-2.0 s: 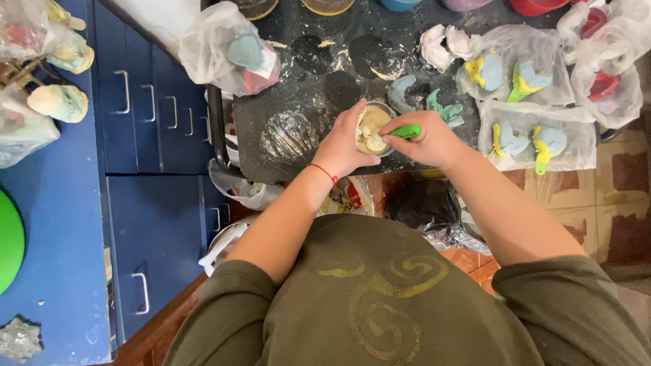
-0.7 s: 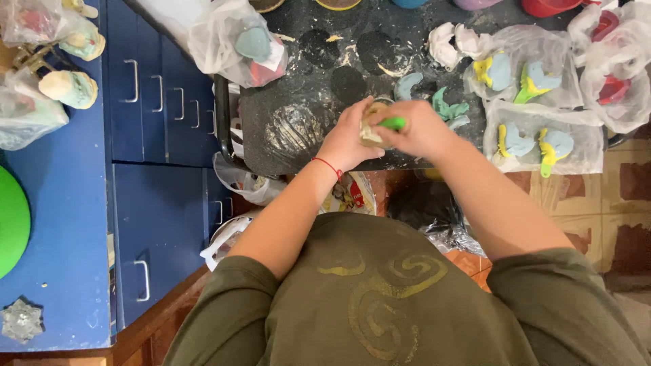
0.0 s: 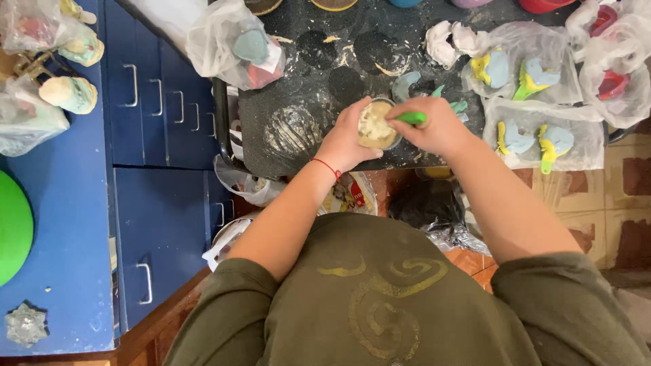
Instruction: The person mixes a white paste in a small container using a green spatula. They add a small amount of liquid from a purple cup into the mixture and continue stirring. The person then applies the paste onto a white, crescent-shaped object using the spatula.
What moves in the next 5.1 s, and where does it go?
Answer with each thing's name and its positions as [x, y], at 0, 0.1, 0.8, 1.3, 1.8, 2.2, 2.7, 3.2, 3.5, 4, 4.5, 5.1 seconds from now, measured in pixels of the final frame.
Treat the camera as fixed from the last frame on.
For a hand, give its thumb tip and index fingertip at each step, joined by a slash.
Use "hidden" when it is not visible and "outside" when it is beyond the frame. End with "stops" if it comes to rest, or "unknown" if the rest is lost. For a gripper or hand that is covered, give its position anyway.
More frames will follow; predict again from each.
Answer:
small mixing bowl of paste: [378, 124] [377, 124] [373, 120] [372, 126] [372, 129] [370, 122] [372, 127] [377, 125] [373, 120] [374, 125] [370, 116] [398, 134]
green spatula: [404, 119] [406, 132] [385, 125] [389, 119] [386, 115] [385, 126] [387, 116] [400, 111] [384, 128] [391, 108] [409, 115] [395, 102]
left hand: [381, 155]/[367, 100] [382, 155]/[367, 99] [384, 153]/[370, 103] [383, 154]/[368, 101] [381, 154]/[368, 100] [384, 157]/[369, 101] [382, 154]/[368, 103] [381, 155]/[368, 103] [383, 156]/[368, 103] [382, 157]/[367, 98] [348, 129]/[357, 83] [386, 111]/[405, 100]
right hand: [391, 120]/[387, 118] [391, 132]/[386, 129] [374, 127]/[368, 124] [376, 123]/[373, 119] [372, 121]/[371, 118] [373, 130]/[368, 127] [373, 122]/[371, 119] [387, 116]/[384, 114] [372, 133]/[369, 128] [375, 119]/[372, 111] [420, 112]/[416, 108] [430, 88]/[428, 94]

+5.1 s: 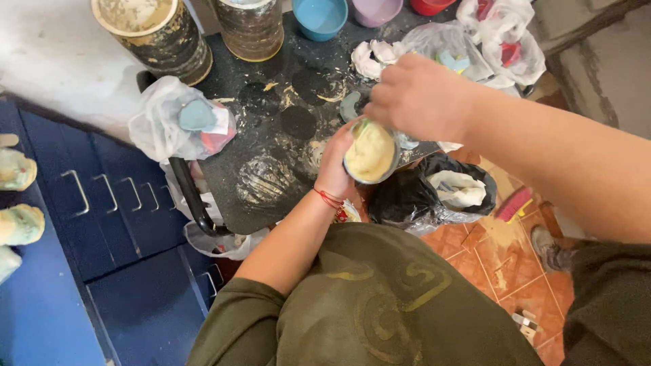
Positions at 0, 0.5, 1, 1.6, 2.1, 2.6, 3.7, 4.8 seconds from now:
small mixing bowl of paste: [370, 150] [372, 135] [369, 135] [363, 140] [364, 142] [370, 144] [374, 148] [373, 149]
green spatula: [361, 126] [388, 109] [378, 127] hidden hidden [380, 128] hidden hidden
left hand: [354, 135]/[364, 119] [346, 121]/[358, 104] [344, 119]/[357, 103] [337, 125]/[352, 112] [336, 124]/[353, 112] [341, 125]/[357, 115] [347, 128]/[362, 118] [348, 127]/[360, 119]
right hand: [386, 106]/[387, 111] [417, 106]/[416, 104] [391, 122]/[401, 126] [403, 136]/[407, 147] [403, 130]/[407, 135] [409, 126]/[414, 137] [411, 132]/[416, 145] [411, 138]/[416, 148]

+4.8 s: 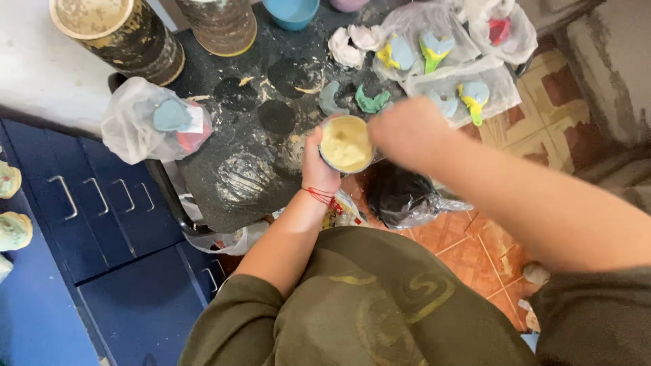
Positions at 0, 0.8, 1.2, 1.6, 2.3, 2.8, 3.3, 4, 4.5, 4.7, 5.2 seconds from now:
small mixing bowl of paste: [347, 143] [339, 141] [334, 137] [328, 134] [327, 139] [319, 146] [334, 154] [310, 130] [309, 140] [320, 141] [332, 142]
green spatula: hidden hidden hidden [357, 128] [390, 136] [374, 147] [342, 133] [324, 144] [330, 132] [324, 122] [334, 127]
left hand: [319, 122]/[332, 113] [311, 120]/[324, 111] [304, 123]/[323, 113] [296, 117]/[313, 104] [296, 120]/[313, 108] [286, 127]/[305, 113] [323, 149]/[327, 121] [286, 127]/[286, 108] [281, 134]/[291, 114] [289, 132]/[298, 112] [299, 129]/[309, 113]
right hand: [382, 130]/[387, 141] [373, 132]/[380, 143] [354, 139]/[373, 138] [368, 123]/[384, 122] [411, 139]/[400, 132] [394, 150]/[393, 145] [365, 116]/[358, 117] [339, 145]/[353, 146] [344, 136]/[355, 145] [348, 127]/[356, 134] [360, 126]/[367, 138]

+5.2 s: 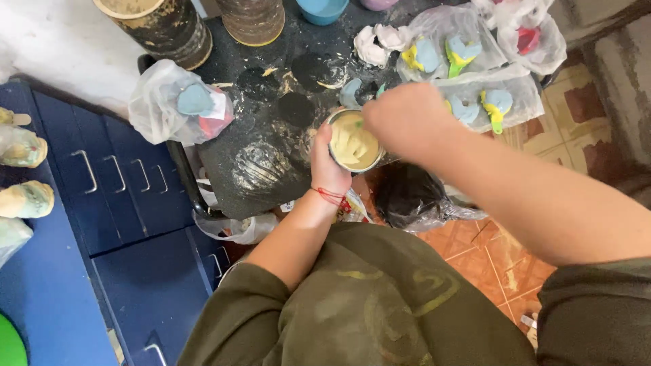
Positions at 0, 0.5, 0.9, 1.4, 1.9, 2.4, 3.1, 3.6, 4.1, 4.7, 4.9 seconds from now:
green spatula: [360, 125] [371, 128] [381, 130] [392, 133] [387, 147] [397, 160] [456, 146] [484, 158] [439, 144] [383, 159] [386, 167]
white crescent-shaped dental impression: [369, 47] [369, 47] [369, 47] [369, 47] [369, 47] [369, 47] [369, 47] [367, 49] [351, 97] [323, 159] [324, 152]
left hand: [324, 124]/[335, 110] [333, 122]/[346, 110] [328, 119]/[340, 107] [325, 117]/[348, 108] [332, 117]/[346, 108] [318, 127]/[330, 114] [362, 87]/[350, 42] [370, 75]/[363, 30] [361, 115]/[346, 61] [342, 174]/[315, 148] [345, 168]/[317, 144]
right hand: [386, 126]/[391, 138] [395, 123]/[399, 132] [393, 137]/[394, 151] [412, 133]/[397, 126] [411, 152]/[409, 157] [408, 158]/[384, 174] [467, 141]/[440, 149] [487, 162]/[457, 163] [456, 162]/[463, 145] [385, 166]/[382, 155] [388, 170]/[384, 161]

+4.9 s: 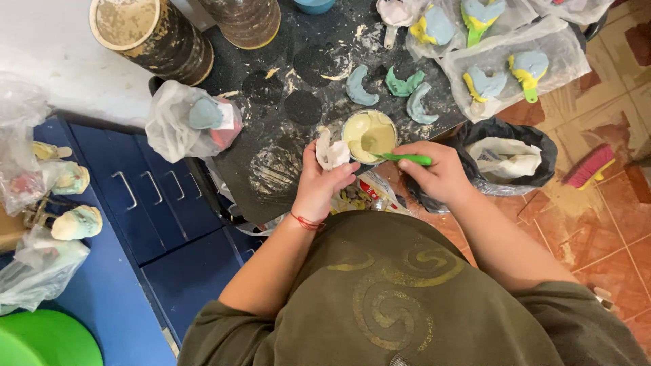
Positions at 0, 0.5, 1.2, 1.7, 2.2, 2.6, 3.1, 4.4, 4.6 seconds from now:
green spatula: [399, 158] [427, 135] [416, 167] [431, 165] [435, 158] [406, 137] [400, 135] [404, 131] [405, 132]
white crescent-shaped dental impression: [331, 150] [335, 149] [362, 141] [360, 140] [358, 139] [348, 155] [360, 159] stops
left hand: [352, 167]/[325, 142] [359, 169]/[318, 125] [386, 164]/[341, 119] [385, 161]/[341, 115] [377, 161]/[337, 119] [371, 171]/[328, 136] [381, 174]/[342, 141] stops
right hand: [400, 161]/[396, 152] [454, 136]/[442, 129] [418, 181]/[416, 165] [435, 176]/[433, 163] [441, 165]/[438, 154] [407, 140]/[407, 130] [401, 136]/[399, 130] stops

